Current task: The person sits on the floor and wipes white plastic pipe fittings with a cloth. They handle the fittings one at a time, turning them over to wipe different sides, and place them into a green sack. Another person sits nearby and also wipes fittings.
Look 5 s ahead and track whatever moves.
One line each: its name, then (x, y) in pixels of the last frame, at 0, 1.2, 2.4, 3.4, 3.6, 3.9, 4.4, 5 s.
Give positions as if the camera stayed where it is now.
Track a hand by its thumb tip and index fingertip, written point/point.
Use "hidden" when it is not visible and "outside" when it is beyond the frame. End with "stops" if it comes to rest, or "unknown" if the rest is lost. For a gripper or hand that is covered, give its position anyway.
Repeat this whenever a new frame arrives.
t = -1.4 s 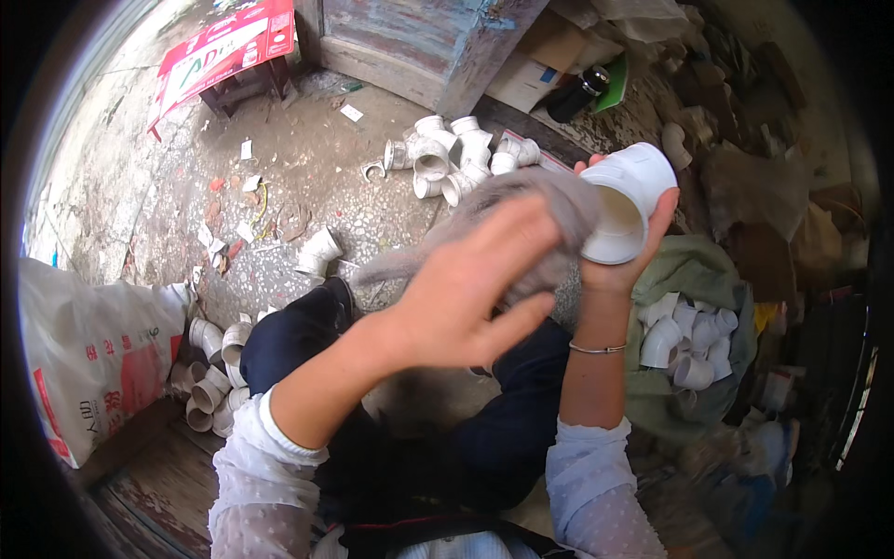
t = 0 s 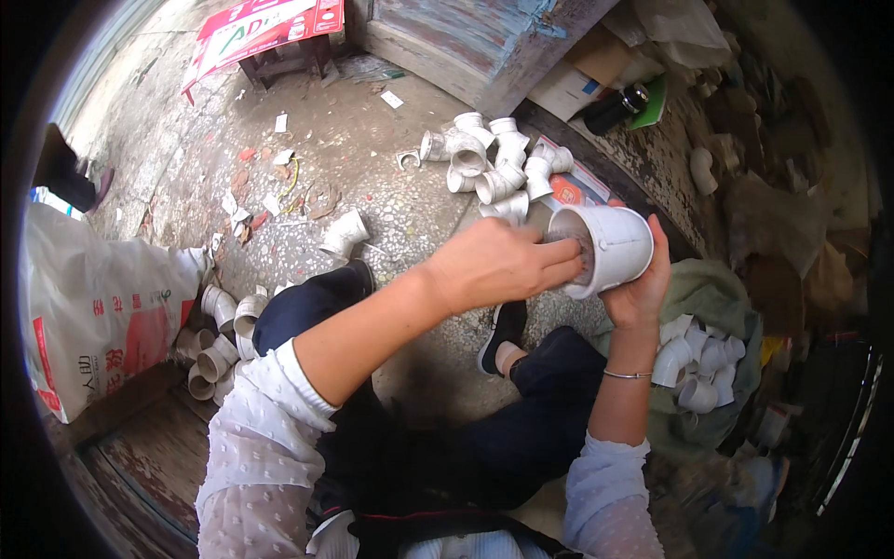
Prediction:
white plastic elbow pipe fitting: (603, 247) (666, 214) (615, 189) (566, 224) (568, 203) (664, 240) (674, 292) (615, 230)
gray-brown wiping cloth: (570, 257) (528, 214) (485, 183) (479, 212) (460, 176) (457, 169) (501, 178) (522, 172)
left hand: (540, 273)/(570, 264) (506, 218)/(538, 207) (481, 127)/(463, 125) (493, 144)/(508, 155) (439, 94)/(448, 95) (429, 98)/(467, 108) (467, 116)/(488, 96) (549, 242)/(563, 211)
right hand: (656, 219)/(616, 201) (684, 236)/(655, 193) (685, 218)/(674, 189) (628, 205)/(575, 181) (657, 216)/(616, 177) (668, 219)/(627, 180) (684, 228)/(645, 197) (682, 231)/(654, 185)

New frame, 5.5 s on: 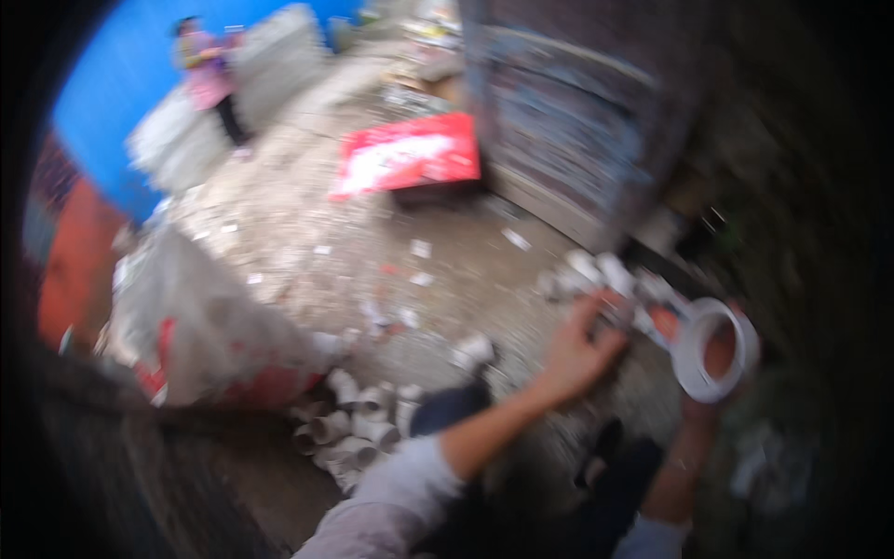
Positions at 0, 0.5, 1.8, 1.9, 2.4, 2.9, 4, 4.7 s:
white plastic elbow pipe fitting: (714, 348) (699, 392) (733, 373) (729, 354) (672, 358) (674, 381) (673, 363) (681, 354)
gray-brown wiping cloth: (615, 319) (569, 369) (612, 394) (624, 391) (606, 388) (554, 384) (603, 409) (601, 348)
left hand: (617, 334)/(612, 307) (643, 391)/(661, 377) (635, 353)/(653, 345) (645, 359)/(659, 340) (622, 354)/(645, 341) (617, 407)/(638, 392) (627, 332)/(646, 341) (588, 297)/(613, 296)
right hand: (751, 349)/(734, 311) (746, 361)/(716, 331) (729, 360)/(715, 325) (707, 351)/(695, 323) (701, 331)/(665, 318) (728, 342)/(695, 322) (733, 345)/(710, 313) (723, 351)/(686, 320)

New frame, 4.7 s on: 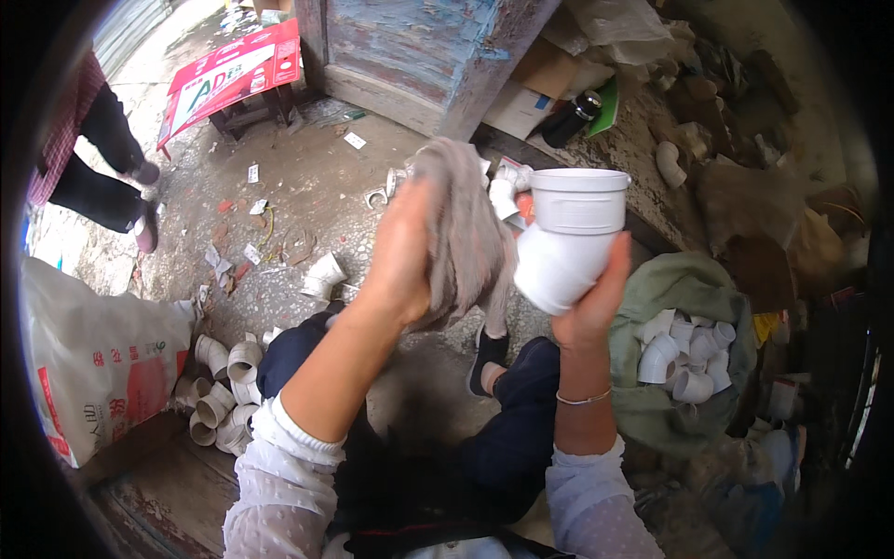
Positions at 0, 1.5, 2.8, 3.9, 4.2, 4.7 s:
white plastic elbow pipe fitting: (570, 236) (550, 231) (557, 257) (565, 266) (561, 261) (575, 237)
gray-brown wiping cloth: (461, 238) (499, 218) (478, 244) (480, 307) (381, 257) (502, 299)
left hand: (431, 174)/(468, 171) (501, 238)/(488, 183) (503, 240)/(493, 195) (509, 262)/(493, 226) (502, 256)/(479, 214) (519, 249)/(516, 230)
right hand: (628, 232)/(571, 195) (588, 227)/(547, 201) (543, 319)/(583, 218) (632, 272)/(609, 218) (627, 256)/(579, 233) (612, 288)/(651, 197)

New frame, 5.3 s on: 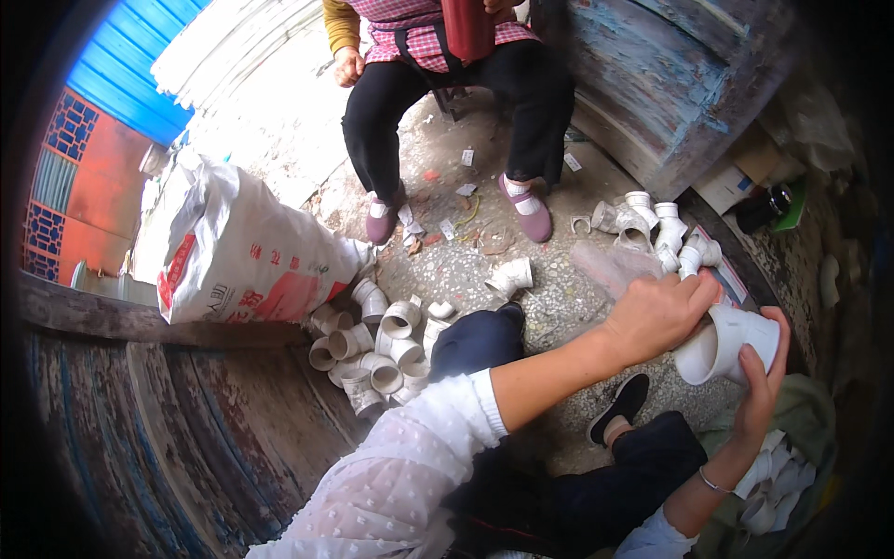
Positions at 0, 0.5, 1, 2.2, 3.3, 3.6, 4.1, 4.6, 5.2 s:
white plastic elbow pipe fitting: (726, 345) (764, 325) (729, 344) (740, 282) (838, 345) (840, 363) (830, 361) (807, 363) (803, 399)
gray-brown wiping cloth: (615, 268) (687, 292) (702, 294) (675, 283) (691, 394) (689, 383) (683, 384) (666, 378) (667, 399)
left hand: (697, 320)/(698, 289) (732, 371)/(758, 319) (732, 297)/(717, 285) (701, 269)/(692, 250) (800, 326)/(784, 308) (802, 339)/(789, 314) (794, 336)/(780, 311) (775, 336)/(762, 311) (776, 371)/(766, 345)
right hand: (749, 350)/(766, 308) (762, 323)/(774, 303) (774, 341)/(779, 298) (781, 326)/(763, 304) (572, 412)/(576, 399) (572, 414)/(578, 397) (572, 419)/(580, 397) (558, 369)/(563, 348) (594, 392)/(596, 388)

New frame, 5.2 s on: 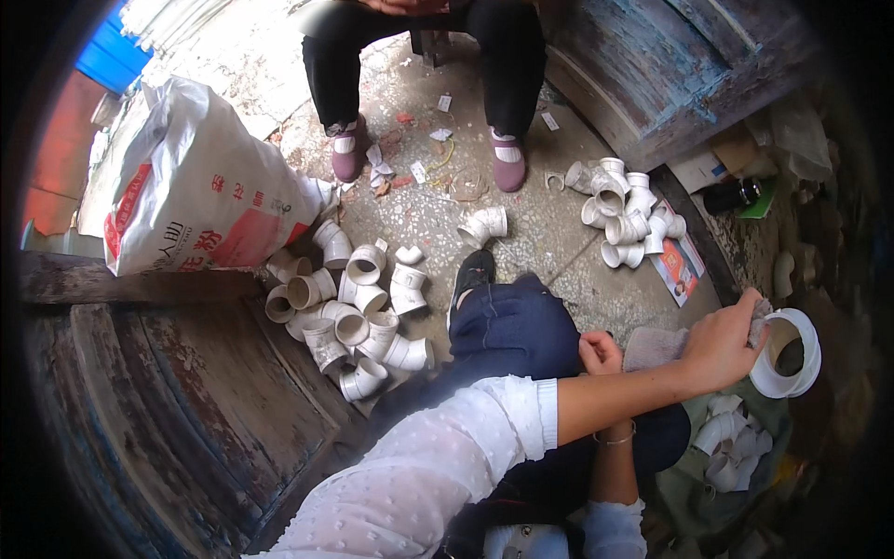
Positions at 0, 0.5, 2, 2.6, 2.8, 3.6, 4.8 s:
white plastic elbow pipe fitting: (785, 354) (763, 254) (712, 232) (710, 232) (698, 228) (727, 222) (718, 251)
gray-brown wiping cloth: (664, 347) (650, 266) (695, 185) (679, 171) (683, 161) (690, 187) (708, 221)
left hand: (762, 327)/(752, 305) (734, 244)/(725, 218) (718, 208)/(694, 187) (682, 158)/(696, 183) (683, 172)/(690, 195) (716, 207)/(702, 198) (707, 231)/(718, 201)
right hand: (578, 342)/(578, 339) (769, 341)/(742, 312) (678, 258)/(727, 237) (739, 272)/(711, 230) (695, 265)/(713, 234) (720, 269)/(744, 245) (689, 281)/(743, 253)

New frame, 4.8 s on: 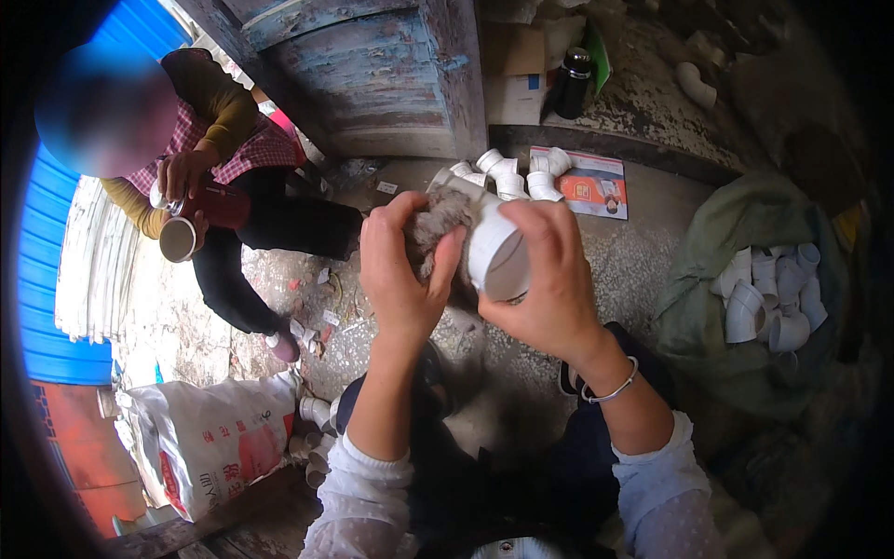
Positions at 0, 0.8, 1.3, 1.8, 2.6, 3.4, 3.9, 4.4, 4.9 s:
white plastic elbow pipe fitting: (486, 235) (474, 201) (478, 197) (512, 243) (518, 231) (490, 237) (540, 211) (526, 221) (747, 286)
gray-brown wiping cloth: (439, 228) (457, 249) (421, 273) (425, 258) (475, 202) (430, 222) (481, 212) (461, 257) (428, 276)
left hand: (455, 231)/(424, 202) (470, 266)/(473, 245) (384, 225)/(375, 199) (454, 238)/(443, 215) (480, 251)/(465, 208) (428, 227)/(437, 198) (483, 250)/(480, 219) (433, 268)/(454, 256) (384, 245)/(401, 217)
right hand: (493, 287)/(509, 209) (483, 270)/(532, 163) (492, 257)/(533, 179) (553, 211)/(507, 208) (543, 203)/(531, 181) (550, 209)/(520, 176) (540, 210)/(537, 178) (562, 194)/(521, 189) (785, 277)/(759, 260)

